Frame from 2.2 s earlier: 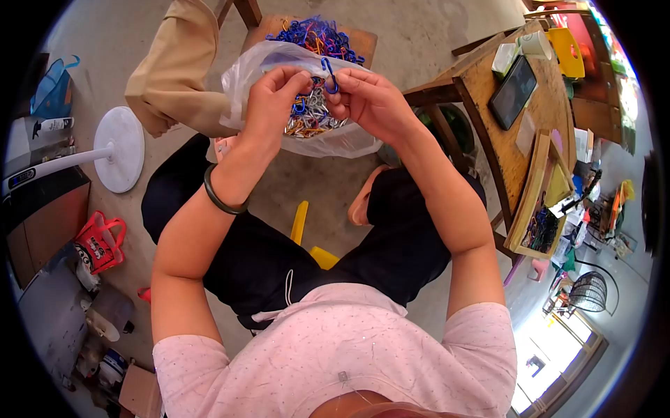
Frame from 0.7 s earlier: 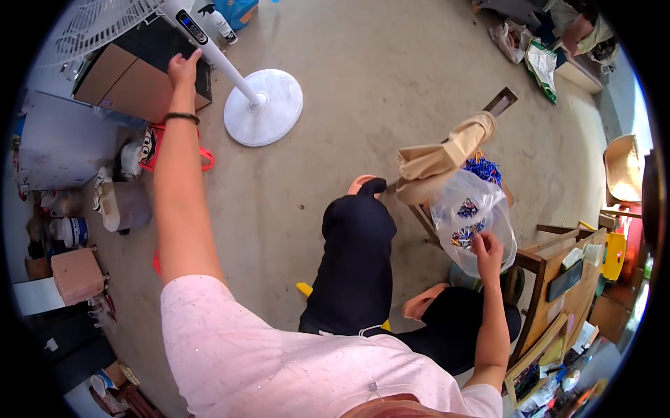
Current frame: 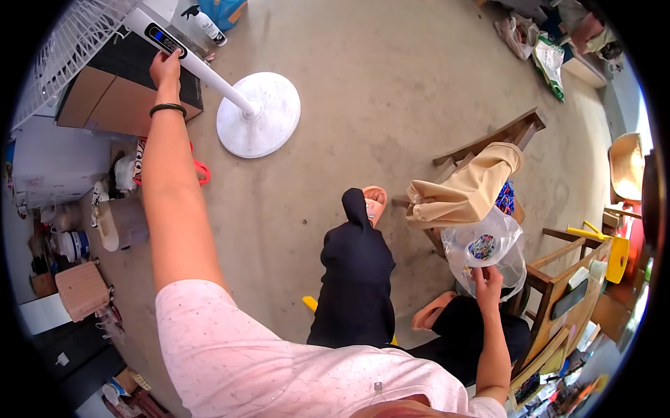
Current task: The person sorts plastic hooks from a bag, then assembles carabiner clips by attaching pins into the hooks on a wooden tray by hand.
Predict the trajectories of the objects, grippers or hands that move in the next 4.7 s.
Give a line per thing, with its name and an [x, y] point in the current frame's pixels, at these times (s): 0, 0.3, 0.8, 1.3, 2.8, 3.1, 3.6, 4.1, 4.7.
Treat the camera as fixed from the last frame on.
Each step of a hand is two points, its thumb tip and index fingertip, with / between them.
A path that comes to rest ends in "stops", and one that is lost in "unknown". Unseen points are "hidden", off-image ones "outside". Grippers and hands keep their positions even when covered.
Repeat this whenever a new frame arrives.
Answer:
clear plastic bag of hooks: [483, 249] [483, 249] [483, 249] [483, 249] [502, 275] [501, 272] [484, 255] [481, 246] [480, 256]
white pedestal fan: [178, 52] [178, 52] [181, 54] [177, 51] [286, 131] stops
left hand: [178, 49]/[175, 48] [177, 49]/[174, 49] [158, 9]/[138, 37] [153, 10]/[135, 21] [527, 282]/[523, 281] [519, 287]/[516, 284] [447, 289]/[452, 269] [448, 258]/[448, 258] [451, 286]/[454, 278]
right hand: [477, 266]/[476, 265] [474, 268]/[474, 269] [471, 270]/[472, 271] [470, 273]/[472, 273] [531, 299]/[531, 302] [561, 318]/[561, 317] [493, 295]/[497, 292] [454, 235]/[451, 230] [488, 261]/[487, 257]

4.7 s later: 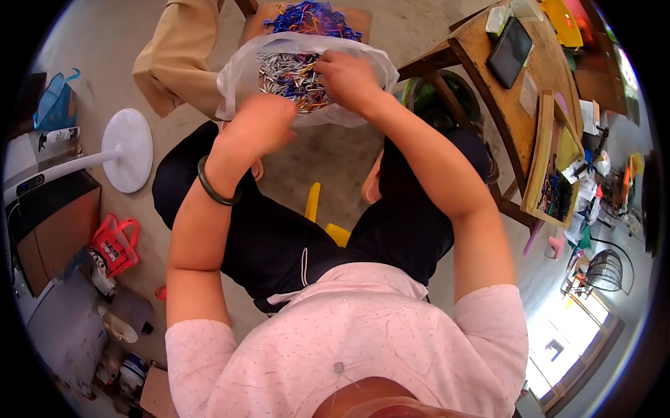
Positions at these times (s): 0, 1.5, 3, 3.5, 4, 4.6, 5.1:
clear plastic bag of hooks: [298, 79] [311, 84] stops
tangled bunch of colored hooks: hidden [317, 57] [324, 46] [319, 43] [320, 44] [317, 44] [310, 49]
left hand: [286, 134]/[281, 124] [319, 69]/[315, 53] [321, 61]/[323, 56] [308, 48]/[312, 46] [308, 48]/[311, 48] [309, 47]/[312, 46] [300, 41]/[306, 42]
right hand: [327, 76]/[322, 75] [331, 58]/[323, 50] [337, 47]/[329, 50] [353, 32]/[342, 38] [355, 36]/[341, 36] [350, 50]/[330, 53] [336, 70]/[328, 55]

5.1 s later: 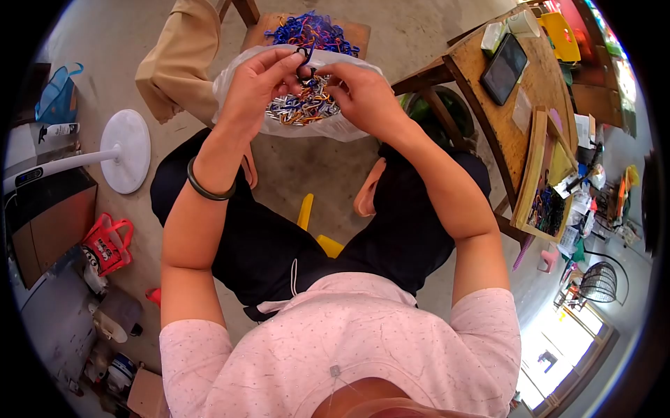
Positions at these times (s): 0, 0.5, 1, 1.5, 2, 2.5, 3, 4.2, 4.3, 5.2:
left hand: [295, 57]/[301, 58] [285, 49]/[293, 50] [298, 60]/[300, 54] [289, 54]/[291, 47] [275, 49]/[280, 41] [298, 63]/[302, 54] [299, 65]/[306, 63] [291, 62]/[298, 81] [291, 60]/[299, 80] [290, 72]/[308, 79]
right hand: [330, 86]/[323, 71] [320, 79]/[312, 74] [325, 74]/[317, 68] [329, 77]/[319, 65] [340, 64]/[325, 58] [334, 70]/[328, 68] [325, 79]/[326, 58] [326, 72]/[324, 78] [333, 65]/[325, 73] [329, 80]/[329, 71]

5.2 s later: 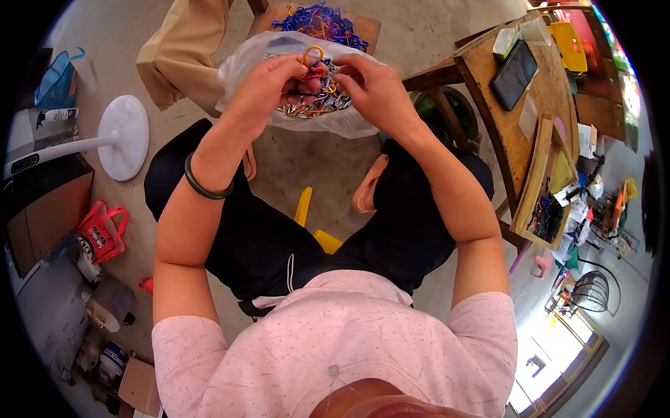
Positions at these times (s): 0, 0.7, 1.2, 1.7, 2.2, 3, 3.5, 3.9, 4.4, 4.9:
clear plastic bag of hooks: [309, 96] [309, 96] [309, 96] [309, 96] [301, 86] [305, 87] [305, 87] [305, 87] [304, 91] [301, 84]
left hand: [300, 63]/[318, 71] [297, 55]/[326, 74] [304, 59]/[321, 76] [304, 78]/[300, 65] [271, 154]/[263, 140] [243, 59]/[233, 38] [296, 94]/[294, 83] [296, 79]/[284, 62] [249, 61]/[243, 61] [237, 52]/[233, 50]
right hand: [340, 73]/[339, 64] [347, 66]/[340, 59] [345, 69]/[339, 61] [329, 91]/[329, 84] [315, 101]/[312, 98] [307, 90]/[308, 85] [326, 80]/[317, 76] [327, 83]/[319, 80] [290, 90]/[289, 83] [273, 91]/[271, 88]

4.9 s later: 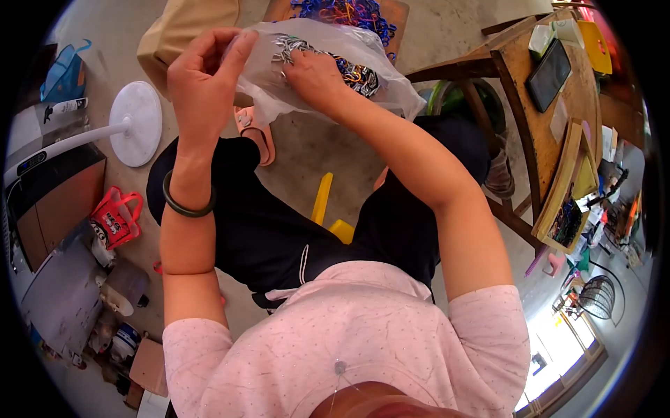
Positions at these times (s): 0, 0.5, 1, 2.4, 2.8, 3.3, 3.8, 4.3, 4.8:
left hand: [251, 37]/[246, 36] [247, 32]/[242, 29] [259, 41]/[254, 36] [264, 34]/[260, 28] [266, 35]/[261, 29] [269, 36]/[262, 29] [265, 36]/[260, 30] [262, 37]/[259, 31] [265, 42]/[262, 36]
right hand: [293, 77]/[291, 73] [299, 71]/[295, 66] [348, 78]/[340, 76] [335, 89]/[338, 80] [321, 91]/[314, 75] [338, 96]/[339, 81] [329, 103]/[317, 84] [323, 106]/[312, 85] [351, 100]/[344, 89]

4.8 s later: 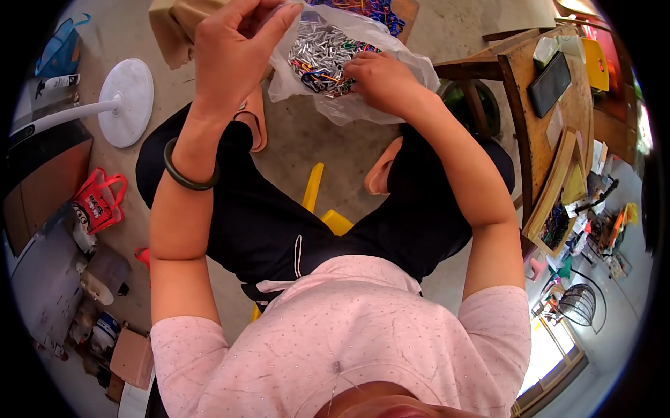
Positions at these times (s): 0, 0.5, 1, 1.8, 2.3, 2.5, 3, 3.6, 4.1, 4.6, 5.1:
clear plastic bag of hooks: [337, 61] [343, 62] [343, 64] [346, 66] [348, 66] [349, 66] [349, 67] [347, 67] [356, 62] [350, 56] [350, 63]
left hand: [291, 12]/[286, 7] [300, 13]/[293, 7] [303, 14]/[297, 8] [308, 13]/[302, 7] [311, 13]/[305, 7] [313, 13]/[307, 7] [311, 14]/[305, 7] [310, 14]/[304, 7] [316, 19]/[313, 22] [306, 7]/[307, 15] [295, 11]/[293, 4]
right hand: [358, 88]/[351, 76] [382, 69]/[367, 59] [385, 63]/[374, 56] [358, 42]/[356, 46] [361, 42]/[354, 45] [360, 42]/[355, 44] [359, 51]/[354, 47] [352, 52]/[342, 57] [350, 67]/[344, 54] [366, 68]/[359, 63] [342, 117]/[338, 97]

